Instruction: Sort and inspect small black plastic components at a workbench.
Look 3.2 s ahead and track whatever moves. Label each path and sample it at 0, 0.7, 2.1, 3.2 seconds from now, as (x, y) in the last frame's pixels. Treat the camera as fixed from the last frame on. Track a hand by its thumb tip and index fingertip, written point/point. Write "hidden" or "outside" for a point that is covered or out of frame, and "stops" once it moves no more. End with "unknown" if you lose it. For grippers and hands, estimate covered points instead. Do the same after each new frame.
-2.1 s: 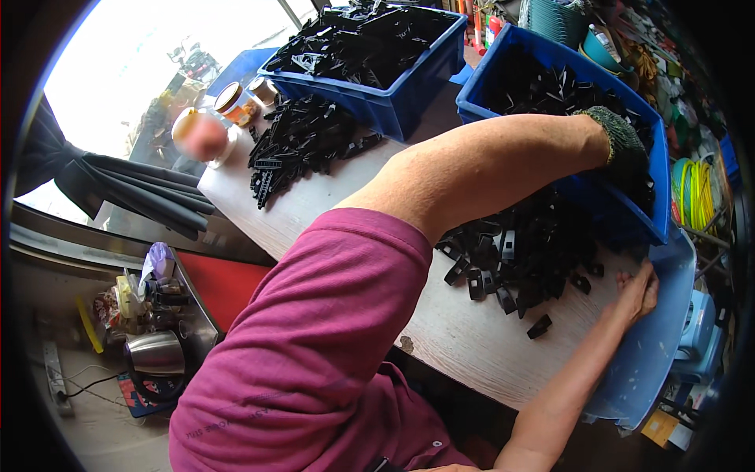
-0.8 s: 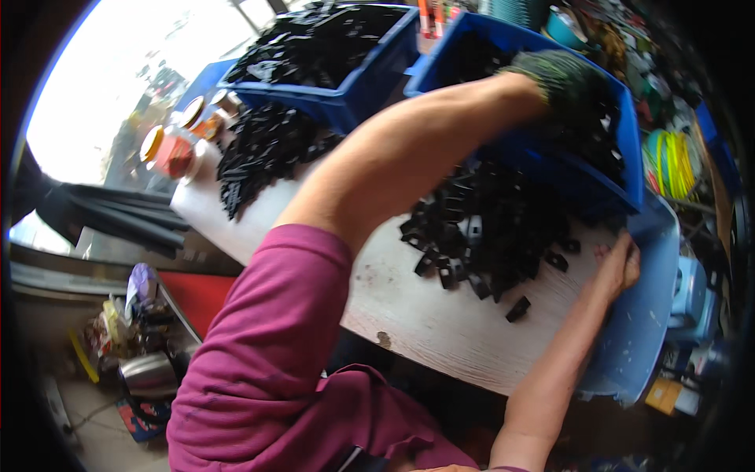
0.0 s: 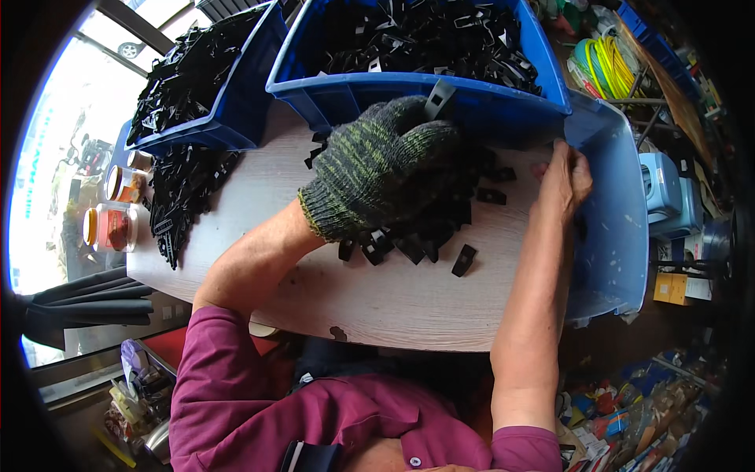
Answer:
left hand: (431, 171)/(450, 128) (382, 95)/(401, 66) (435, 43)/(442, 22) (449, 26)/(459, 13)

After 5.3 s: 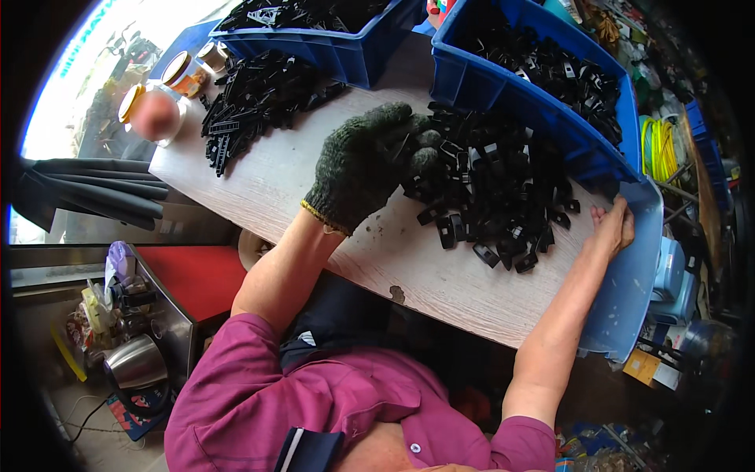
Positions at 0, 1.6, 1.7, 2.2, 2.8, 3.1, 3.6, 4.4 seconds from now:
small black plastic clip: hidden hidden hidden (437, 225) (450, 234) stops
long black plastic piece: hidden hidden hidden hidden hidden (262, 158) (265, 158) (276, 164)
long black plastic piece: hidden hidden hidden hidden hidden (279, 154) (296, 174) (296, 174)
left hand: (406, 143)/(414, 113) (434, 232)/(452, 192) (433, 247)/(453, 212) (423, 247)/(430, 213) (266, 165)/(265, 151) (284, 190)/(281, 174) (269, 184)/(267, 165) (267, 180)/(264, 164)
right hand: (619, 194)/(615, 199) (462, 219)/(452, 210) (461, 224)/(451, 211) (447, 224)/(436, 216) (464, 223)/(449, 254) (456, 222)/(445, 248) (464, 223)/(446, 255) (455, 224)/(439, 235)

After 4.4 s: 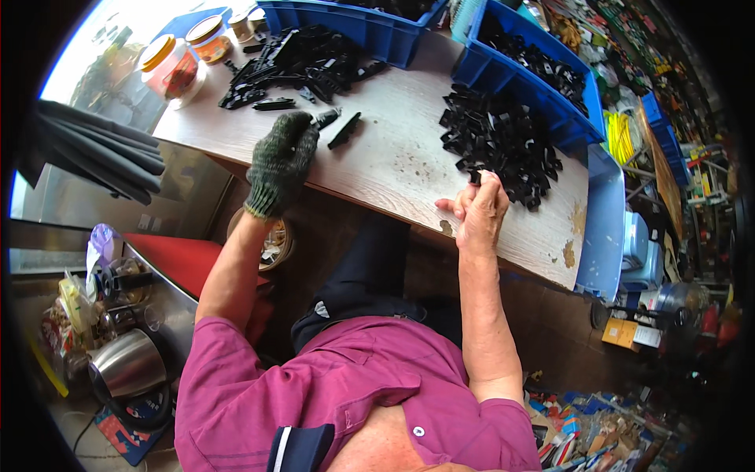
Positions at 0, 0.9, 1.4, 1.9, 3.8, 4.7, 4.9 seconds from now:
small black plastic clip: (475, 178) (471, 182) (468, 186) (589, 213) hidden hidden hidden
long black plastic piece: (324, 119) (456, 185) (463, 186) (585, 205) hidden hidden hidden
long black plastic piece: (344, 131) (344, 131) (344, 131) (344, 131) (413, 149) (475, 196) (482, 199)
left hand: (313, 134)/(311, 119) (445, 178)/(450, 170) (456, 184)/(462, 168) (450, 136)/(453, 128) (410, 147)/(413, 132) (463, 193)/(468, 182) (477, 193)/(480, 177)
right hand: (483, 169)/(471, 179) (483, 174)/(473, 186) (483, 176)/(474, 193) (598, 211)/(584, 220) (505, 184)/(487, 197) (496, 187)/(486, 202) (499, 190)/(492, 208)

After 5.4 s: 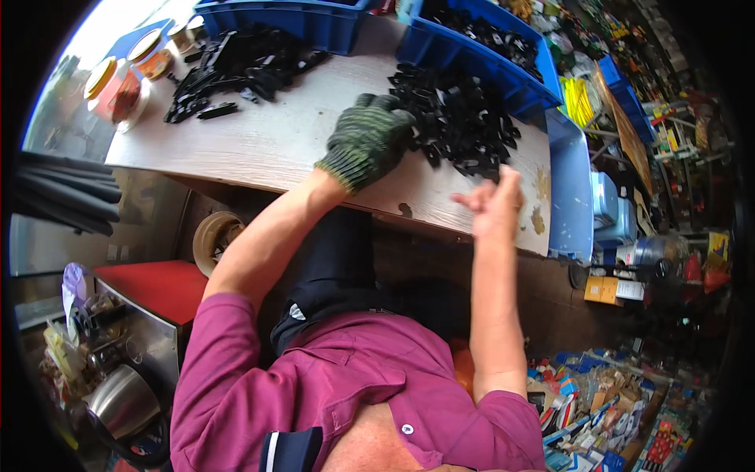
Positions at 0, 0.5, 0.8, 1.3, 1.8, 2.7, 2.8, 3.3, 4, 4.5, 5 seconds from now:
long black plastic piece: (218, 111) (218, 111) (218, 111) (218, 111) (236, 111) (336, 151) (400, 168) (433, 170) (446, 169) (561, 183) hidden
small black plastic clip: hidden hidden (438, 146) (437, 160) (441, 163) (445, 162) (447, 163) (448, 166) (450, 167) (567, 189) hidden
left hand: (406, 130)/(409, 119) (421, 136)/(416, 128) (435, 148)/(434, 143) (423, 146)/(421, 139) (229, 104)/(222, 106) (327, 161)/(324, 147) (380, 173)/(381, 157) (418, 164)/(420, 156) (432, 164)/(433, 151) (427, 146)/(435, 133) (448, 158)/(449, 124)
right hand: (508, 165)/(495, 178) (512, 156)/(506, 156) (449, 151)/(442, 149) (442, 151)/(435, 161) (450, 149)/(439, 164) (457, 151)/(445, 165) (460, 154)/(447, 164) (458, 154)/(446, 169) (459, 156)/(454, 177) (584, 186)/(568, 187) (461, 153)/(451, 156)

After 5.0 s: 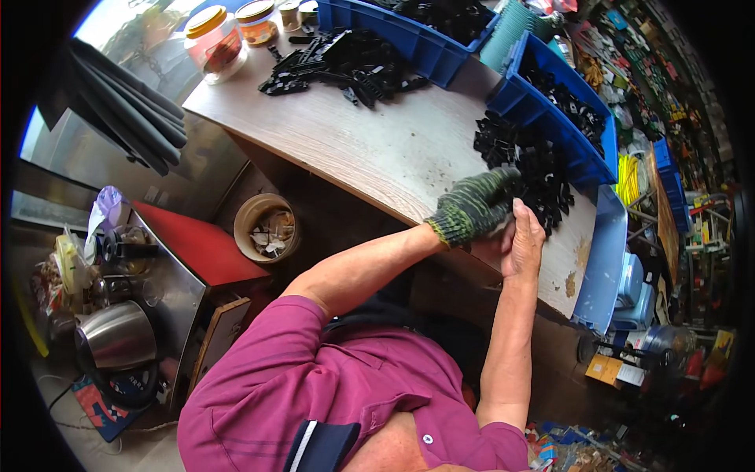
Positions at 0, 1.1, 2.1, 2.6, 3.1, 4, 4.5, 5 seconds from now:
small black plastic clip: hidden (506, 214) (506, 222) (508, 225) (506, 228) (550, 240) hidden hidden
long black plastic piece: hidden (360, 128) (495, 222) (495, 226) (501, 228) (544, 235) hidden hidden
small black plastic clip: hidden hidden hidden hidden hidden (499, 206) (507, 210) (516, 214)
left hand: (507, 206)/(514, 176) (348, 131)/(353, 117) (486, 216)/(491, 205) (485, 212)/(489, 202) (497, 222)/(503, 208) (483, 197)/(492, 188) (488, 209)/(499, 202) (510, 219)/(512, 198)
right hand: (519, 204)/(508, 205) (520, 208)/(506, 227) (522, 216)/(504, 220) (519, 218)/(506, 227) (524, 223)/(511, 231) (564, 238)/(550, 249) (567, 238)/(560, 242) (522, 211)/(514, 213)

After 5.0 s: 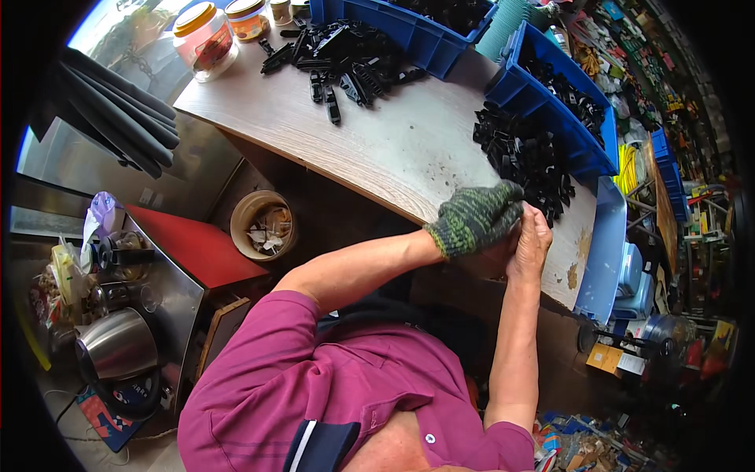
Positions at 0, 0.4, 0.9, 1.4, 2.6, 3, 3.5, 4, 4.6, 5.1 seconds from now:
small black plastic clip: (519, 206) (512, 201) (507, 208) (510, 208) (527, 221) (596, 266) hidden hidden hidden hidden
long black plastic piece: (333, 106) (333, 106) (346, 115) (361, 125) (514, 216) (590, 266) hidden hidden hidden hidden
long black plastic piece: (316, 87) (316, 87) (316, 87) (316, 87) (316, 87) (316, 87) (316, 87) (316, 87) (354, 119) (434, 170)
left hand: (513, 211)/(514, 190) (509, 192)/(505, 178) (363, 110)/(347, 91) (362, 134)/(359, 123) (500, 207)/(502, 195) (500, 193)/(502, 186) (506, 196)/(510, 184) (495, 208)/(505, 190) (348, 123)/(355, 107) (422, 174)/(421, 161)
right hand: (525, 203)/(517, 204) (519, 200)/(511, 196) (521, 199)/(507, 211) (522, 200)/(510, 212) (539, 216)/(526, 228) (607, 260)/(596, 258) (536, 202)/(518, 206) (525, 205)/(511, 216) stops

